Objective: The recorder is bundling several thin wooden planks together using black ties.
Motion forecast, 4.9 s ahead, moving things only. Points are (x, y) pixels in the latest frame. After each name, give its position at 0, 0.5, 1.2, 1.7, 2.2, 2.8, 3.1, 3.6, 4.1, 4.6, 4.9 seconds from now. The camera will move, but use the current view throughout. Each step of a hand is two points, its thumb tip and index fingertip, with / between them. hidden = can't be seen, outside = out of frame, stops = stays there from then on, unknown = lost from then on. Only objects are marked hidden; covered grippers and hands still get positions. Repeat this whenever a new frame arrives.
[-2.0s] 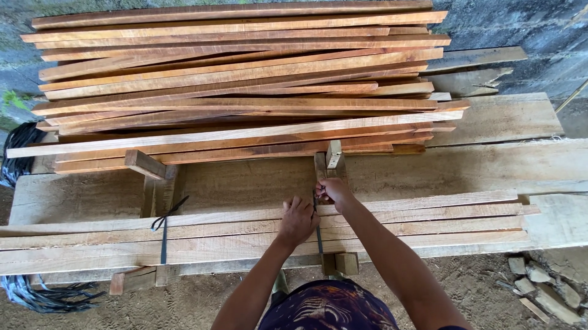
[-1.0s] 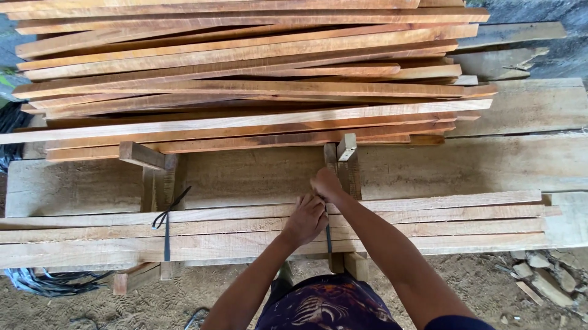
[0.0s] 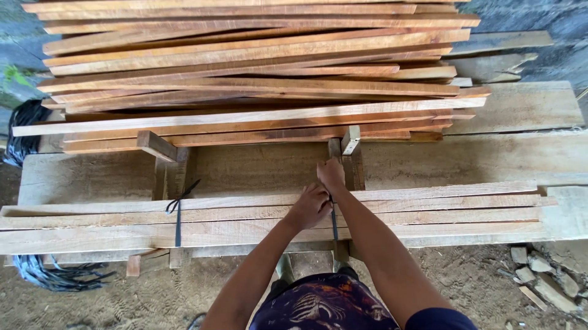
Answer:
tied bundle of pale wooden planks: (278, 221) (278, 214) (269, 219) (274, 212) (267, 214) (269, 208) (271, 201) (271, 189) (272, 183) stops
left hand: (331, 204)/(323, 208) (245, 197)/(241, 191) (227, 207)/(220, 189) (227, 231)/(229, 202) (215, 222)/(229, 207) (218, 224)/(234, 196) (219, 224)/(238, 184) (222, 199)/(233, 165) (221, 190)/(228, 163) (231, 191)/(227, 161) (234, 190)/(227, 162)
right hand: (322, 164)/(324, 171) (322, 186)/(329, 182) (319, 209)/(324, 192) (316, 237)/(316, 203) (328, 229)/(318, 203) (331, 226)/(320, 196) (334, 222)/(322, 185) (315, 198)/(325, 165) (313, 191)/(322, 166) (309, 192)/(320, 162) (313, 189)/(320, 162)

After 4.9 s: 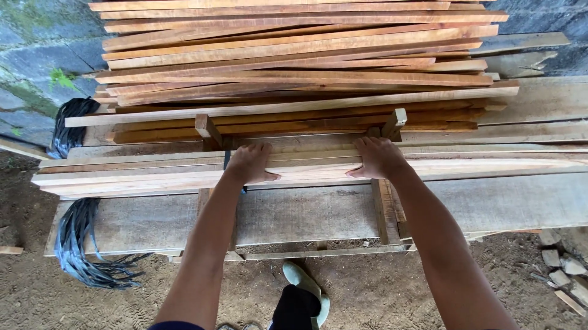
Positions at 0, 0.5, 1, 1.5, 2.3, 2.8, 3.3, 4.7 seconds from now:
left hand: (274, 178)/(267, 150) (276, 180)/(268, 153) (277, 186)/(270, 158) (355, 189)/(353, 156) (407, 179)/(393, 148) (437, 171)/(423, 148) (441, 175)/(423, 148) (318, 188)/(310, 159)
right hand: (352, 174)/(358, 147) (352, 177)/(359, 151) (351, 183)/(357, 157) (365, 184)/(365, 157) (495, 179)/(501, 148) (490, 176)/(494, 151) (491, 173)/(499, 148) (384, 181)/(391, 152)

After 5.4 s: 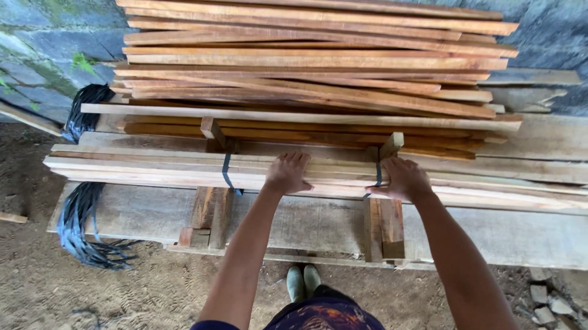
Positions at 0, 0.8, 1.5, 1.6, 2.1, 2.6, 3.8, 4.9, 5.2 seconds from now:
tied bundle of pale wooden planks: (311, 177) (303, 180) (302, 175) (299, 175) (298, 176) (294, 174) (303, 178) (302, 183) (304, 183)
left hand: (306, 188)/(306, 159) (281, 186)/(283, 156) (182, 180)/(170, 152) (180, 180)/(169, 152) (181, 181)/(173, 151) (146, 176)/(136, 144) (181, 179)/(179, 148) (272, 192)/(270, 160) (273, 191)/(266, 165)
right hand: (371, 192)/(383, 167) (347, 193)/(361, 168) (223, 182)/(239, 155) (221, 182)/(237, 156) (222, 181)/(240, 158) (220, 180)/(238, 155) (183, 180)/(193, 148) (324, 196)/(340, 170) (325, 196)/(342, 174)

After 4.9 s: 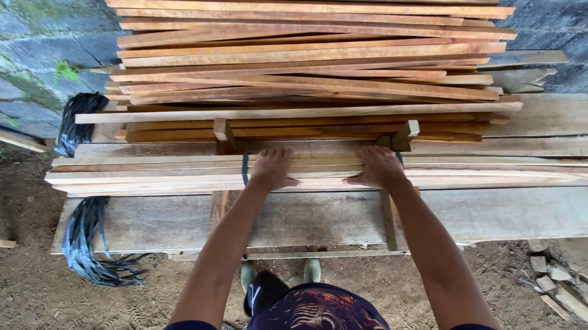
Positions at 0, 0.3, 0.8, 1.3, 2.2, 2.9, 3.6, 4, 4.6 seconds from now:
tied bundle of pale wooden planks: (323, 172) (326, 173) (327, 180) (327, 193) (322, 171) (325, 173) (321, 172) (323, 173) (322, 164)
left hand: (293, 185)/(289, 153) (294, 184)/(286, 158) (294, 194)/(285, 167) (298, 205)/(287, 176) (294, 186)/(287, 159) (285, 185)/(280, 163) (270, 196)/(280, 165) (277, 185)/(289, 168) (265, 185)/(287, 151)
right hand: (348, 183)/(361, 156) (349, 182)/(364, 160) (349, 195)/(365, 168) (350, 205)/(364, 177) (351, 174)/(359, 151) (355, 187)/(361, 158) (363, 195)/(362, 167) (367, 189)/(361, 165) (374, 178)/(360, 151)

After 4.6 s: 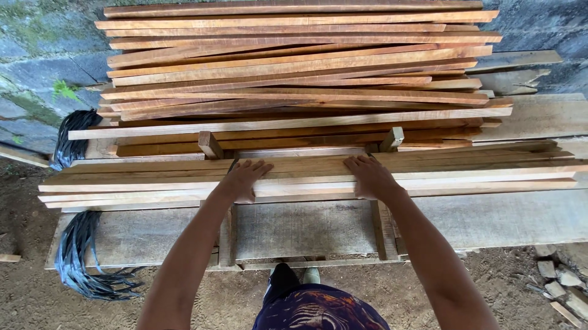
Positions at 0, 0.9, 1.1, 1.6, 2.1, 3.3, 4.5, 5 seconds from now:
tied bundle of pale wooden planks: (308, 177) (306, 161) (307, 162) (307, 164) (308, 163) (303, 159) stops
left hand: (251, 198)/(272, 164) (286, 180)/(284, 140) (287, 180)/(287, 144) (292, 178)/(287, 150) (293, 177)/(297, 145) (147, 182)/(134, 145) (150, 186)/(134, 147) (152, 181)/(136, 149)
right hand: (360, 190)/(345, 163) (329, 177)/(324, 139) (322, 174)/(324, 137) (322, 173)/(331, 148) (323, 175)/(330, 145) (209, 190)/(195, 148) (186, 177)/(193, 151) (185, 177)/(185, 148)

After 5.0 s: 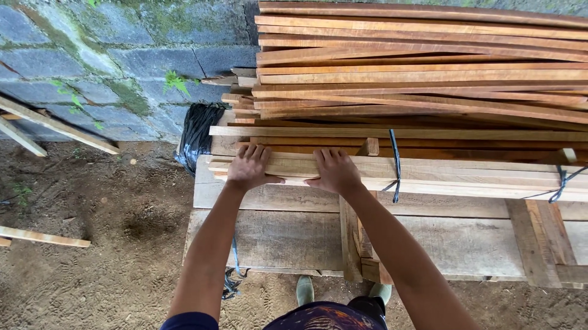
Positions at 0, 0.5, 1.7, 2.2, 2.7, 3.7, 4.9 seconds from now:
tied bundle of pale wooden planks: (473, 178) (479, 182) (486, 183) (460, 177) (460, 178) (460, 207) (455, 201)
left hand: (282, 184)/(268, 150) (317, 192)/(313, 153) (436, 196)/(432, 151) (427, 192)/(423, 161) (429, 193)/(435, 150) (432, 224)/(420, 196) (429, 193)/(418, 171)
right hand: (309, 181)/(317, 152) (311, 185)/(321, 158) (492, 199)/(499, 156) (490, 192)/(499, 164) (492, 193)/(504, 162) (497, 224)/(512, 196) (488, 200)/(504, 176)

